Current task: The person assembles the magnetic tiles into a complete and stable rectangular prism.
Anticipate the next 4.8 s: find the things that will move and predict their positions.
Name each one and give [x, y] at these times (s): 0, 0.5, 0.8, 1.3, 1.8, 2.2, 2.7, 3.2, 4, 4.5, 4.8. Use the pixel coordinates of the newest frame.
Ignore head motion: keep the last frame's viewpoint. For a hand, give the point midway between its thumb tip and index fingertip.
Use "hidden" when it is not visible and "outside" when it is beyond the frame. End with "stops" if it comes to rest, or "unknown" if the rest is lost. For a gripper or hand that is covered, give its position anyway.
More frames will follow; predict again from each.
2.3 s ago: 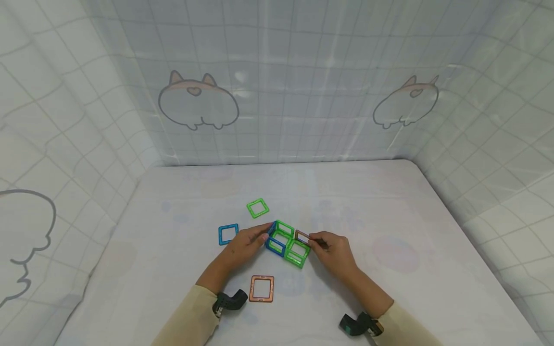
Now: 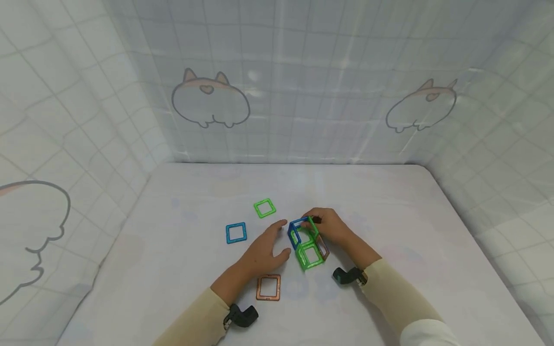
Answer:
green and blue magnetic tile structure: [307, 242] [316, 239] [320, 239] [313, 239] [308, 238] stops
orange square magnetic tile: [322, 247] [326, 250] [326, 252] [306, 253] [298, 248] stops
orange square magnetic tile: [268, 287] [268, 287] [268, 287] [268, 287] [268, 287] [268, 287] [270, 286] [273, 288] [261, 243] [274, 234] [282, 234]
left hand: [281, 236] [295, 251] [293, 248] [280, 233] [275, 226] [267, 238] [267, 293] [267, 291] [256, 246] [268, 236] [275, 236]
right hand: [294, 224] [316, 222] [325, 227] [325, 244] [318, 251] stops

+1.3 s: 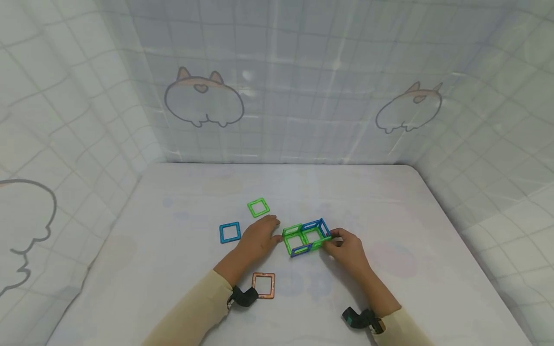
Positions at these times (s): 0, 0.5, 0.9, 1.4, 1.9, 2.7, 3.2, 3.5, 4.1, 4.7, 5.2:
orange square magnetic tile: [263, 285] [263, 285] [263, 285] [265, 283] [269, 285] [256, 241] [269, 232] [276, 232] [279, 234] stops
left hand: [274, 232] [270, 225] [262, 237] [262, 290] [262, 289] [251, 244] [262, 234] [270, 234] [273, 235] [276, 234] [268, 232]

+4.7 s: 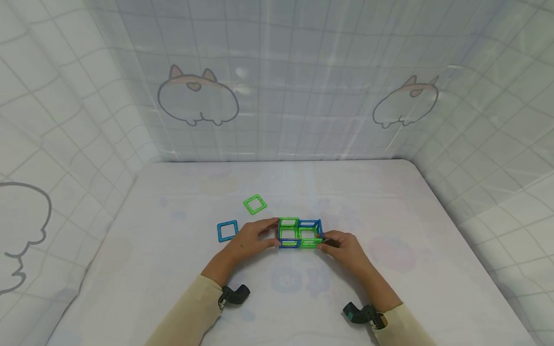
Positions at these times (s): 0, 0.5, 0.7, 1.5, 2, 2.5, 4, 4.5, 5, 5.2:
blue square magnetic tile: [228, 231] [228, 231] [228, 231] [228, 230] [230, 231] [243, 224] [289, 228] stops
left hand: [273, 232] [265, 230] [250, 231] [222, 233] [223, 233] [237, 227] [286, 231] [286, 231] [275, 220] [264, 213]

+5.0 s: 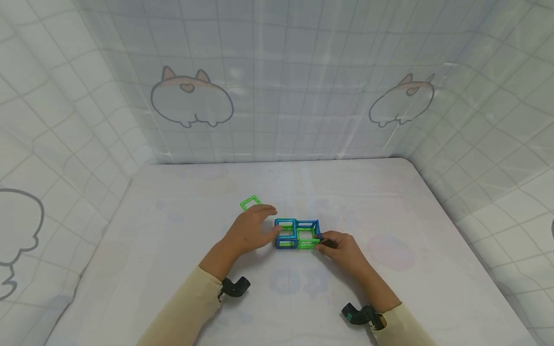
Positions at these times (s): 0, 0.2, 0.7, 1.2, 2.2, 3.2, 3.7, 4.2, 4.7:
green square magnetic tile: [251, 204] [251, 204] [252, 206] [253, 205] [255, 210] [296, 222] [306, 230] stops
left hand: [272, 221] [261, 214] [246, 206] [242, 207] [244, 211] [286, 225] [299, 231] stops

